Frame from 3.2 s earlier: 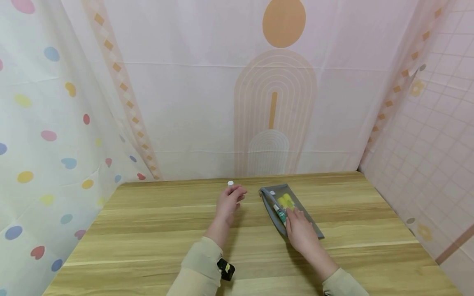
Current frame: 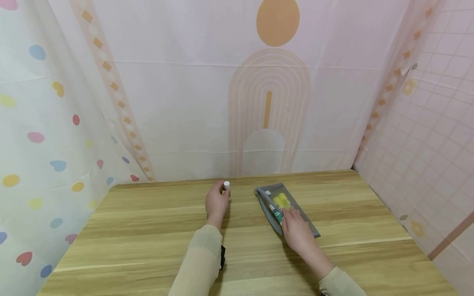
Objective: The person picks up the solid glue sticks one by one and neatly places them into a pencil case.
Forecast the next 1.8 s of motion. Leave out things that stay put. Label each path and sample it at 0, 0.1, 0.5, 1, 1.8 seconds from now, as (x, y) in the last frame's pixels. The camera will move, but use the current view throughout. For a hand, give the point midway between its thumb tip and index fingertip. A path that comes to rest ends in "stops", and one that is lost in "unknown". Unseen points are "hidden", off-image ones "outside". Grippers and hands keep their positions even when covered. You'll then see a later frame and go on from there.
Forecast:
green glue stick with white cap: hidden (227, 190) (229, 192) (232, 195) (247, 201)

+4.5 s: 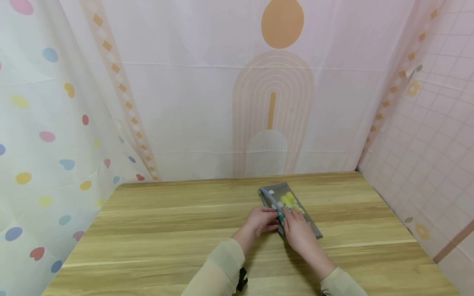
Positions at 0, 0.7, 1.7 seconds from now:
left hand: (266, 212) (260, 208) (254, 210)
right hand: (272, 213) (271, 215) (268, 222)

